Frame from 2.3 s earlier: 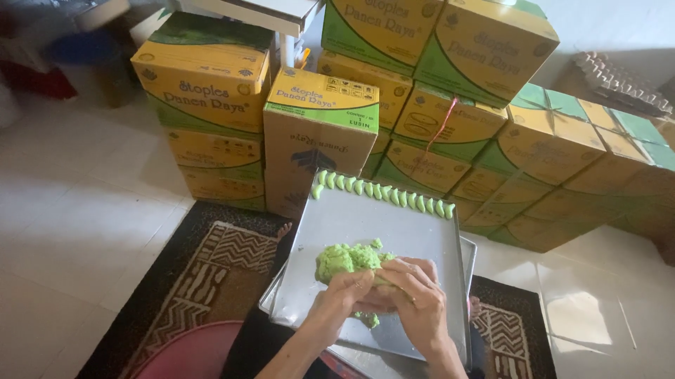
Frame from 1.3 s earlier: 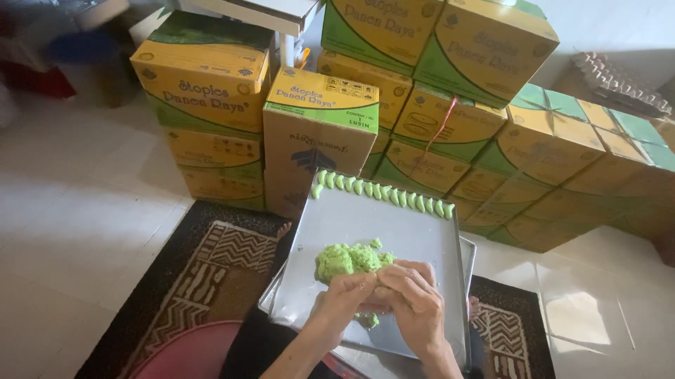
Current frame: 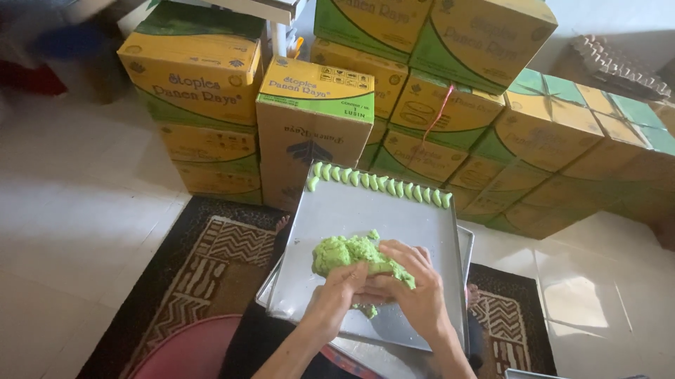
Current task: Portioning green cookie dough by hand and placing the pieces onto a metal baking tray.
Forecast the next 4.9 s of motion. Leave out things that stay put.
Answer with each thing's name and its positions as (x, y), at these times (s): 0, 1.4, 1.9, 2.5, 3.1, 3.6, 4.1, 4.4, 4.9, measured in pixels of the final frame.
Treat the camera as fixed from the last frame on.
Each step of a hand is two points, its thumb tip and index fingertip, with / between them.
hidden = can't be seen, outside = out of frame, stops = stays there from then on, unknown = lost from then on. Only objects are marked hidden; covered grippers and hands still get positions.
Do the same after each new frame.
small green dough piece: (386, 270) (381, 272) (383, 274) (379, 272) (383, 273) (385, 270) (384, 270) (376, 267) (363, 257)
left hand: (368, 258)/(393, 272) (376, 266)/(393, 279) (378, 277)/(385, 271) (370, 266)/(384, 267) (373, 274)/(375, 262) (369, 265)/(378, 261) (371, 271)/(377, 258) (367, 267)/(369, 253) (359, 261)/(359, 249)
right hand: (378, 275)/(379, 248) (388, 276)/(373, 268) (386, 275)/(376, 265) (385, 276)/(376, 264) (384, 277)/(373, 265) (377, 281)/(377, 255) (377, 273)/(367, 274) (378, 271)/(369, 257) (367, 258)/(364, 238)

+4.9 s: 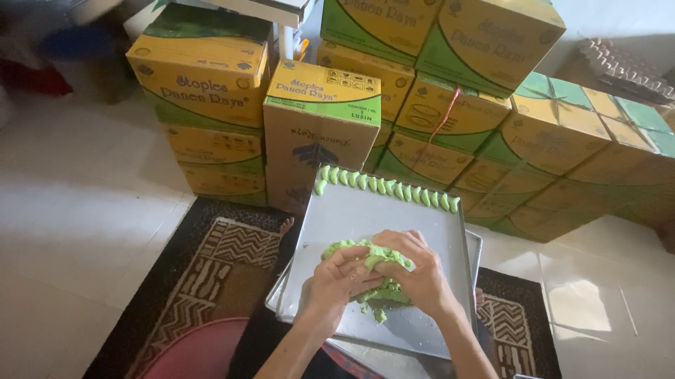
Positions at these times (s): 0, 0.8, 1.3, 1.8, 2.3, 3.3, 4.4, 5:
small green dough piece: (374, 261) (329, 189) (328, 189) (328, 189) (327, 187) (332, 190) stops
left hand: (370, 265)/(369, 253) (354, 268)/(361, 257) (353, 267)/(361, 257) (354, 267)/(361, 257) (355, 266)/(361, 256) stops
right hand: (378, 263)/(375, 242) (335, 189)/(329, 185) (335, 188)/(327, 185) (333, 189)/(325, 186) (320, 182)/(318, 182) (349, 198)/(344, 194) (386, 260)/(378, 259) (387, 257)/(380, 254)

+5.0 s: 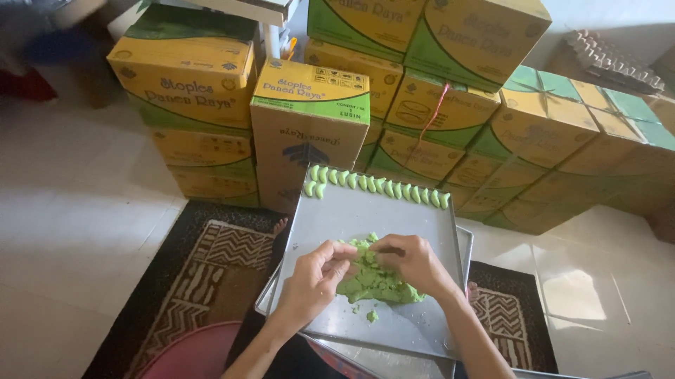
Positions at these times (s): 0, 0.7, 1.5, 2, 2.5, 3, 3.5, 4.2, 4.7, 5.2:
small green dough piece: (368, 256) (369, 259) (370, 252) (371, 256) (382, 260) (385, 262) (381, 266) (372, 262) (365, 254) (365, 255)
left hand: (345, 264)/(358, 255) (367, 257)/(376, 249) (370, 257)/(372, 241) (367, 255)/(370, 253) (369, 259)/(378, 253) (370, 262)/(379, 246) (364, 253)/(376, 255) (367, 255)/(378, 259) (363, 255)/(370, 245) (366, 264)/(372, 243)
right hand: (376, 257)/(369, 254) (372, 262)/(370, 252) (378, 259)/(369, 247) (373, 263)/(367, 255) (369, 267)/(373, 247) (374, 264)/(371, 257) (368, 269)/(362, 248) (374, 263)/(365, 253) (388, 264)/(383, 244) (383, 281)/(384, 278)

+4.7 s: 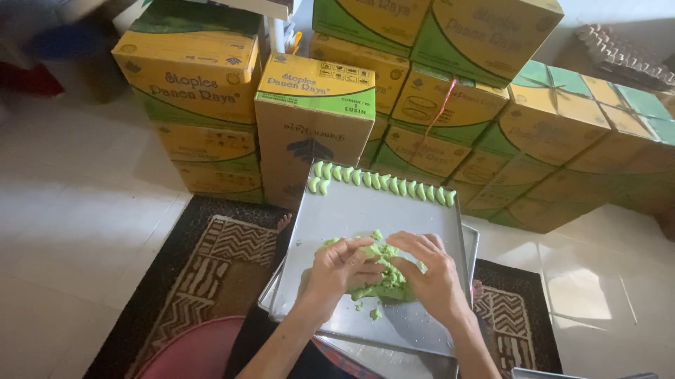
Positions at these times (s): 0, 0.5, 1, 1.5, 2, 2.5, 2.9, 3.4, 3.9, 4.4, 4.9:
small green dough piece: (369, 251) (369, 251) (367, 255) (366, 255) (367, 255) (377, 260) (383, 254) (384, 252) (380, 261) stops
left hand: (367, 251)/(374, 241) (370, 260)/(376, 239) (374, 260)/(376, 249) (369, 260)/(374, 249) (370, 262)/(375, 249) (379, 270)/(388, 252) (378, 258)/(385, 244) (377, 255)/(384, 243) (376, 257)/(385, 259) (380, 259)/(381, 276) (381, 258)/(400, 268)
right hand: (392, 261)/(387, 241) (387, 277)/(388, 275) (393, 265)/(391, 262) (389, 273)/(384, 271) (382, 274)/(378, 269) (385, 266)/(381, 260) (382, 266)/(380, 259) (384, 268)/(375, 256) (385, 269)/(381, 247) (387, 271)/(379, 262) (386, 271)/(381, 254)

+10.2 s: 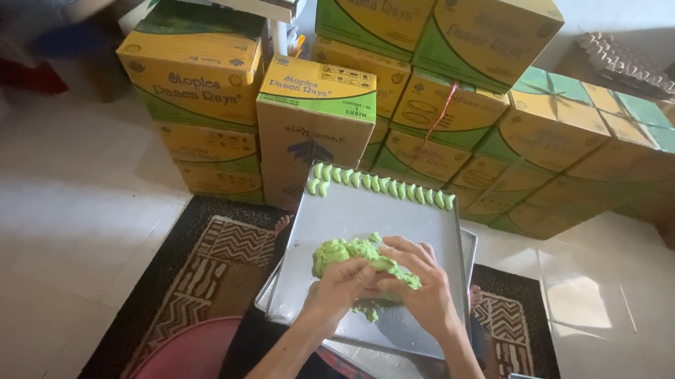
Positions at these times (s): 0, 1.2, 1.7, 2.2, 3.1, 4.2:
small green dough piece: (385, 266) (379, 269) (377, 264) (372, 256) (332, 188) (333, 187)
left hand: (377, 267)/(389, 269) (374, 258)/(388, 271) (374, 264)/(383, 260) (361, 255)/(379, 253) (352, 259)/(364, 252) (353, 260)/(364, 253)
right hand: (378, 281)/(380, 250) (385, 268)/(376, 262) (378, 265)/(369, 256) (385, 257)/(383, 235) (337, 187)/(333, 185) (372, 232)/(368, 224)

